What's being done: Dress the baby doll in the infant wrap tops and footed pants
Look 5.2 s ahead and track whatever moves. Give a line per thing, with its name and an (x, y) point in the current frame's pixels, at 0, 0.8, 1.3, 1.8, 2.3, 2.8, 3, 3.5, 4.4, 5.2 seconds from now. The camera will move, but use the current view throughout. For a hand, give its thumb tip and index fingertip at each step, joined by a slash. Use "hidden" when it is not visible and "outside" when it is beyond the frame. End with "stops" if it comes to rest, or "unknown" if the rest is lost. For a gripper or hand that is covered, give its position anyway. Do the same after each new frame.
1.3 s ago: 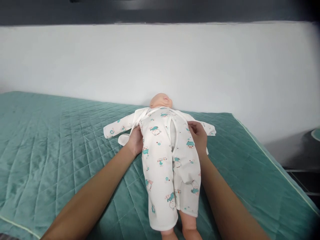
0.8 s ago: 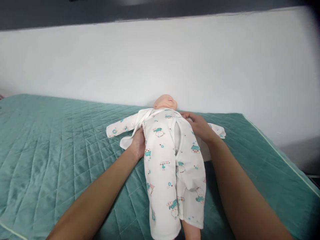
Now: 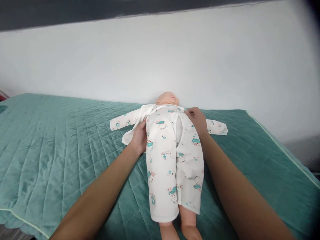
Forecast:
baby doll: (172, 134) (167, 142) stops
white printed baby pants: (174, 153) (169, 155) (168, 156) (166, 164) (165, 157) (170, 163) (172, 171) (169, 175) (167, 179) (165, 169)
left hand: (151, 117)/(161, 116) (145, 160)/(142, 147) (147, 211)/(152, 205) (135, 232)/(139, 219) (168, 211)/(175, 198) (178, 223)/(188, 213) outside outside/(153, 234) outside (129, 192)/(139, 182)
right hand: (186, 110)/(186, 113) (198, 184)/(196, 173) (175, 212)/(167, 207) outside (193, 212)/(186, 201) outside outside outside outside (200, 197)/(192, 178)

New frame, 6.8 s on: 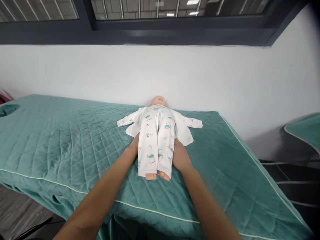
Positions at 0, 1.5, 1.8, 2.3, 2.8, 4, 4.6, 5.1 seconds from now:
white printed baby wrap top: (158, 120) (157, 123) (157, 122) (157, 123) (157, 123) (159, 126) stops
left hand: (150, 134)/(151, 135) (127, 127)/(124, 129) (129, 125)/(126, 125) (126, 118)/(123, 118) (145, 116)/(142, 115) (154, 108)/(156, 113) (154, 107)/(158, 106) (155, 106)/(158, 106)
right hand: (165, 147)/(163, 142) (182, 135)/(182, 136) (183, 130)/(185, 131) (183, 129)/(185, 129) (179, 131)/(181, 129) (176, 123)/(177, 120) (164, 111)/(162, 110) (159, 107)/(161, 110)

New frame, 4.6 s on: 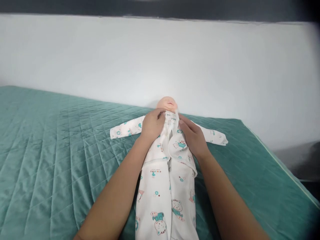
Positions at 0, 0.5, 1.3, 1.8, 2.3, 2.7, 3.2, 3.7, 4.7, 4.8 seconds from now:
left hand: (163, 113)/(169, 112) (164, 112)/(169, 111) (165, 112)/(166, 113) (164, 111)/(165, 112) (166, 111)/(166, 112) (165, 112)/(167, 111) (167, 114)/(169, 113) (166, 114)/(167, 114) (158, 117)/(169, 117) (158, 119)/(168, 118)
right hand: (180, 121)/(175, 118) (170, 113)/(173, 116) (172, 115)/(172, 117) (172, 110)/(169, 111) (169, 113)/(168, 112) (167, 115)/(168, 113) (173, 115)/(171, 114) (177, 116)/(171, 117) (170, 123)/(167, 116) (168, 128)/(168, 117)

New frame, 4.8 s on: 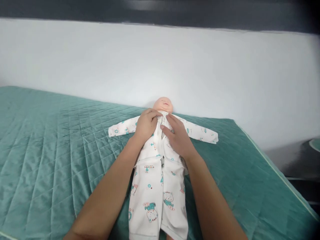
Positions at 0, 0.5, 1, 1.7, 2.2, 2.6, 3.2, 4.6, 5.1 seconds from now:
left hand: (154, 117)/(163, 117) (162, 123)/(162, 124) (164, 119)/(164, 122) (163, 120)/(163, 122) (165, 121)/(165, 121) (171, 122)/(168, 118) (165, 128)/(167, 117) (165, 128)/(164, 117) (166, 126)/(163, 119)
right hand: (162, 125)/(163, 116) (168, 132)/(167, 125) (168, 129)/(166, 123) (170, 129)/(166, 122) (170, 128)/(166, 122) (173, 127)/(167, 123) (172, 128)/(168, 122) (171, 128)/(169, 123) (172, 128)/(168, 126)

